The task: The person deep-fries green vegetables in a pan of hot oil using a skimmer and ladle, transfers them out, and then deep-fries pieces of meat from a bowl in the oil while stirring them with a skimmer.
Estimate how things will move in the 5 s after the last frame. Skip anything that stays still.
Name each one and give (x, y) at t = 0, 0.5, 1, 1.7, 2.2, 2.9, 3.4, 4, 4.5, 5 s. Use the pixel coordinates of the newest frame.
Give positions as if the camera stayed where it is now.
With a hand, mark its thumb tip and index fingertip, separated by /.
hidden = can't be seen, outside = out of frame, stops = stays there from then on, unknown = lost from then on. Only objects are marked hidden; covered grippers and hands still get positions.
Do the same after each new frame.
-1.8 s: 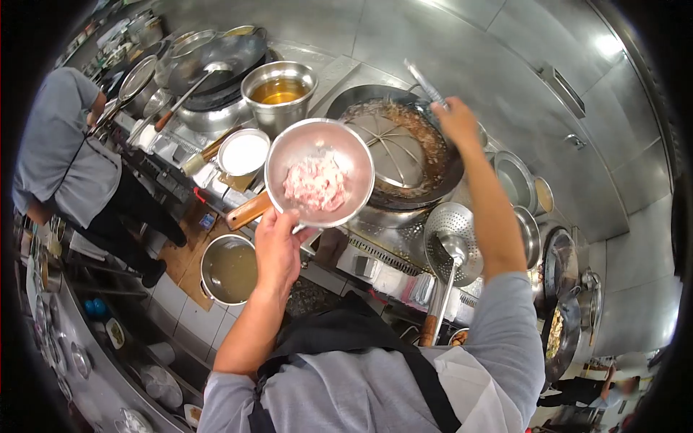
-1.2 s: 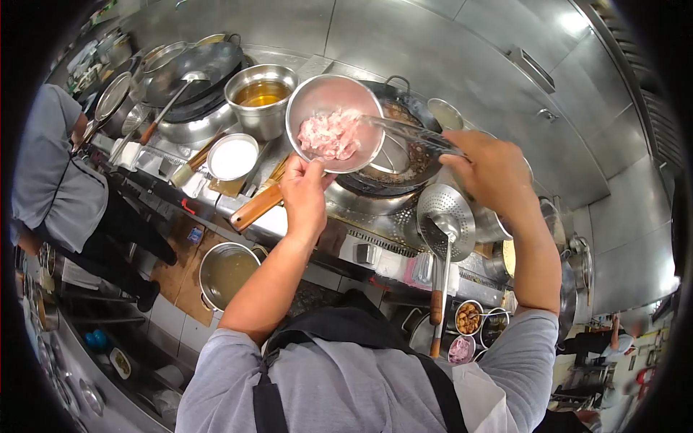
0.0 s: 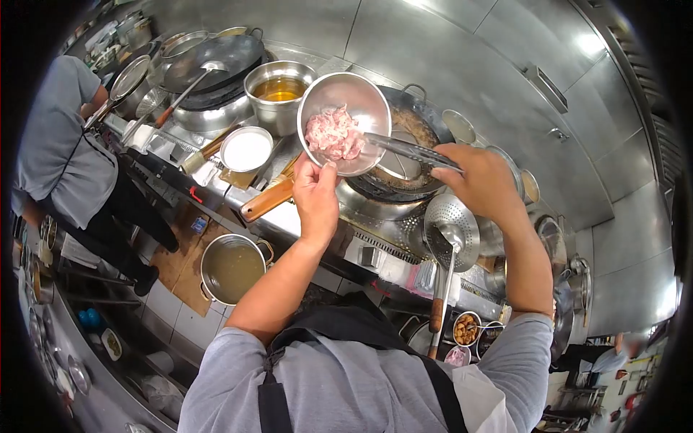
steel mixing bowl: (344, 123) (355, 157) (311, 132) (357, 130) (372, 152) (347, 123) (370, 150) (354, 129) (366, 131) (348, 140)
metal tongs: (412, 152) (440, 104) (417, 99) (453, 131) (444, 126) (411, 147) (482, 117) (466, 120) (457, 135) (444, 108)
meat pieces: (335, 133) (348, 168) (304, 145) (352, 144) (369, 164) (341, 133) (374, 161) (355, 138) (362, 140) (345, 154)
left hand: (328, 164)/(327, 172) (336, 188)/(338, 191) (301, 171)/(298, 181) (339, 160)/(337, 165) (351, 179)/(353, 179) (332, 157)/(328, 168) (352, 175)/(353, 175) (338, 158)/(336, 165) (353, 164)/(350, 175) (337, 170)/(335, 179)
right hand: (441, 171)/(444, 152) (458, 118)/(460, 107) (434, 118)/(438, 101) (484, 159)/(487, 140) (453, 138)/(461, 135) (440, 169)/(443, 148) (497, 133)/(501, 125) (484, 145)/(492, 132) (482, 162)/(488, 145) (465, 124)/(464, 110)

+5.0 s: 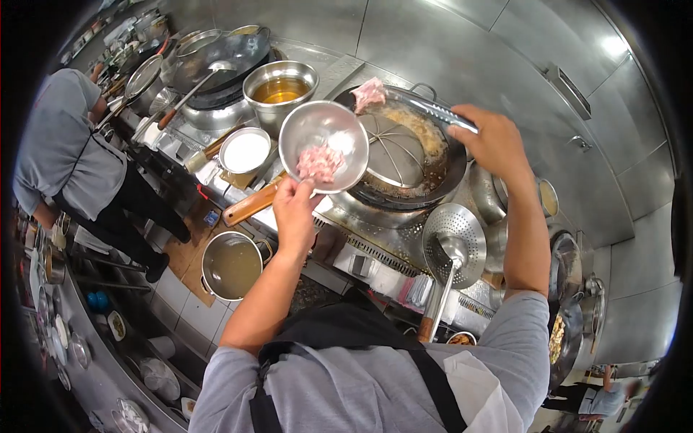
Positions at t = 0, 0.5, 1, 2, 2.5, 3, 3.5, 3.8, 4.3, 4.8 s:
steel mixing bowl: (323, 147) (287, 154) (319, 119) (342, 139) (351, 137) (342, 156) (331, 139) (348, 139) (359, 155) (335, 140)
metal tongs: (431, 109) (404, 86) (381, 137) (466, 131) (425, 164) (466, 146) (437, 137) (390, 174) (481, 133) (455, 118)
meat pieces: (319, 162) (283, 172) (302, 131) (339, 159) (332, 156) (332, 175) (316, 160) (327, 160) (355, 173) (328, 159)
left hand: (311, 180)/(307, 189) (269, 192)/(270, 194) (296, 165)/(293, 177) (319, 171)/(321, 172) (327, 170)/(323, 176) (320, 185)/(317, 193) (311, 173)/(307, 186) (324, 175)/(318, 186) (337, 182)/(337, 185) (315, 170)/(311, 179)
right hand: (455, 129)/(456, 112) (415, 101)/(426, 94) (411, 163)/(418, 136) (476, 152)/(488, 145) (451, 193)/(462, 168) (482, 165)/(489, 151) (463, 181)/(475, 152) (433, 212)/(435, 182) (500, 159)/(508, 144) (470, 144)/(481, 130)

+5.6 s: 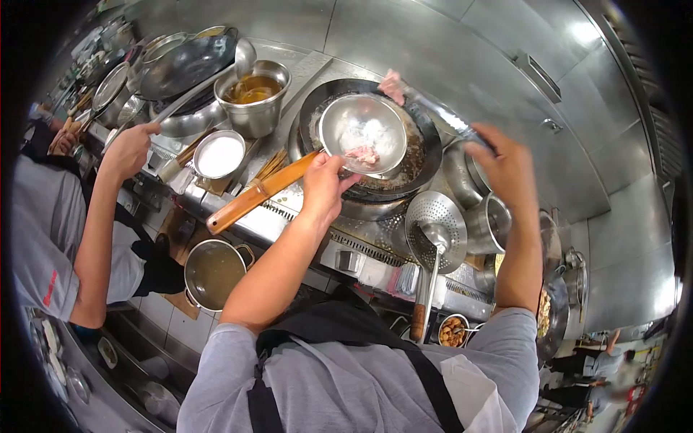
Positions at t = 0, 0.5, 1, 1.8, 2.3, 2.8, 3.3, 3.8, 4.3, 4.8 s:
steel mixing bowl: (363, 134) (365, 146) (322, 148) (341, 146) (318, 149) (336, 126) (315, 150) (232, 190) (150, 354) (150, 409)
metal tongs: (446, 116) (466, 120) (447, 117) (446, 99) (415, 81) (410, 137) (438, 106) (372, 277) (270, 274) hidden
meat pieces: (362, 156) (357, 163) (324, 163) (390, 83) (389, 117) stops
left hand: (345, 158)/(346, 156) (342, 170)/(341, 169) (302, 177)/(299, 182) (322, 172)/(320, 176) (297, 182)/(295, 188) (315, 158)/(309, 169) (295, 183)/(290, 194) (211, 231)/(210, 237) (161, 394)/(159, 390) (169, 429)/(167, 426)
right hand: (468, 148)/(472, 130) (485, 144)/(488, 131) (457, 135)/(469, 129) (469, 118)/(472, 104) (426, 103)/(435, 95) (436, 160)/(439, 138) (442, 134)/(444, 134) (373, 316)/(390, 297) (276, 291)/(283, 277) (263, 338)/(268, 334)

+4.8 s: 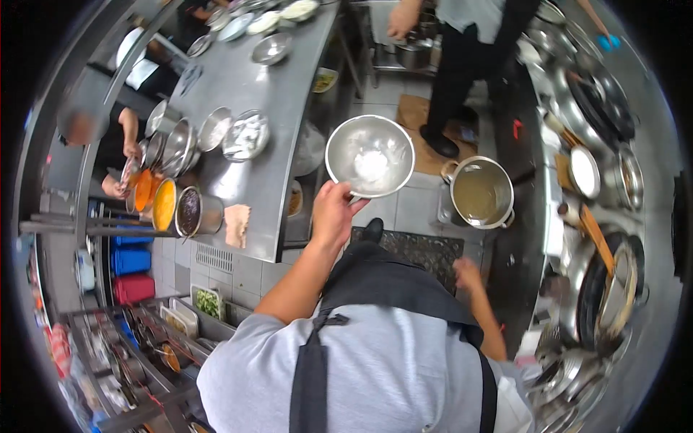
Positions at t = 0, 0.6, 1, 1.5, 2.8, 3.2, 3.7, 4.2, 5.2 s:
steel mixing bowl: (369, 156) (264, 78) (264, 78) (264, 78) hidden hidden hidden hidden hidden
long steel ladle: (515, 390) (515, 390) (515, 390) (515, 390) (605, 337) (621, 316) (611, 333) (602, 365) (521, 394)
left hand: (348, 184)/(350, 181) (321, 93)/(326, 96) (377, 218)/(377, 216) (404, 225)/(405, 222) (445, 235)/(445, 233) (419, 236)/(422, 233) (443, 238)/(443, 236) (445, 242)/(446, 241) (435, 274)/(437, 269)
right hand: (453, 262)/(455, 264) outside unknown

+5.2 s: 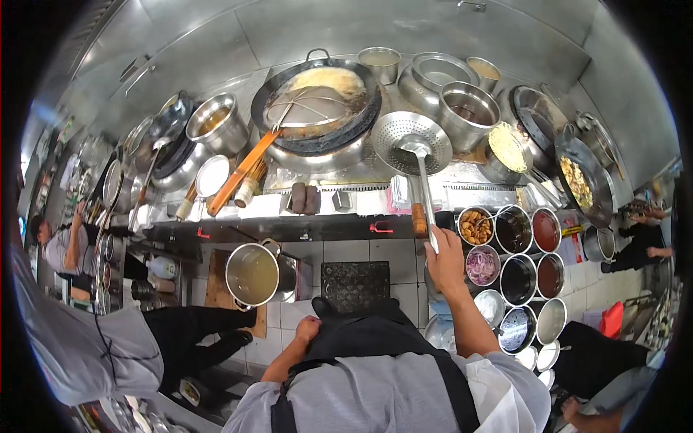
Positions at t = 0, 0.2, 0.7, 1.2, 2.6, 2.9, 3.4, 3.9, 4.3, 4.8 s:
long steel ladle: (426, 193) (429, 205) (429, 205) (431, 193) (457, 83) (461, 73) (437, 42) (454, 86) (439, 192) (434, 201)
left hand: (319, 320)/(317, 317) (321, 325)/(320, 328) (308, 369)/(308, 371) (306, 357)/(306, 354) (281, 274)/(283, 275) (295, 288)/(298, 290) (299, 322)/(303, 320) (303, 294)/(304, 295) (291, 239)/(292, 236) (240, 179)/(241, 165)
right hand: (431, 244)/(436, 224) (394, 272)/(394, 259) (415, 363)/(419, 364) (432, 250)/(435, 249) (448, 94)/(451, 99) (444, 86)/(446, 88) (421, 49)/(424, 50) (442, 120)/(448, 111) (431, 252)/(444, 232) (424, 279)/(448, 257)

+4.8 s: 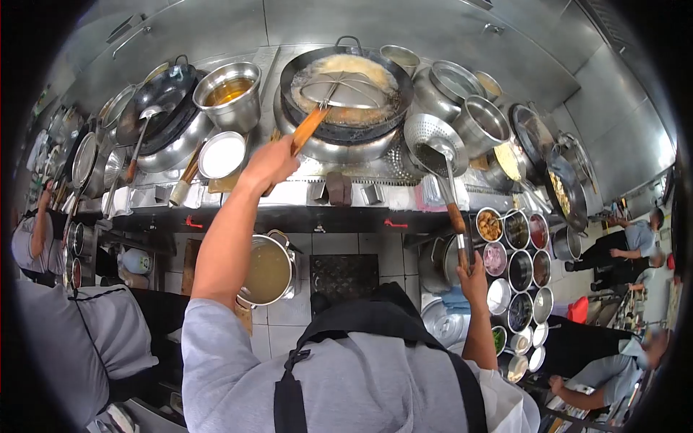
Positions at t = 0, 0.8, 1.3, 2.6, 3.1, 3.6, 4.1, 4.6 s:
long steel ladle: (455, 200) (453, 208) (452, 207) (454, 139) (374, 87) (396, 97) (421, 102) (468, 166)
wire skimmer with wooden handle: (316, 117) (299, 122) stops
left hand: (293, 160)/(290, 144) (269, 172)/(270, 144) (260, 171)/(265, 143) (340, 327)/(342, 324) (316, 332)/(311, 327) (313, 331)/(310, 324) (316, 325)/(313, 318) (323, 315)/(320, 307)
right hand: (459, 270)/(479, 251) (472, 276)/(473, 268) (441, 324)/(439, 326) (478, 208)/(477, 194) (394, 118)/(395, 106) (411, 137)/(414, 121) (437, 141)/(441, 127) (479, 220)/(485, 205)

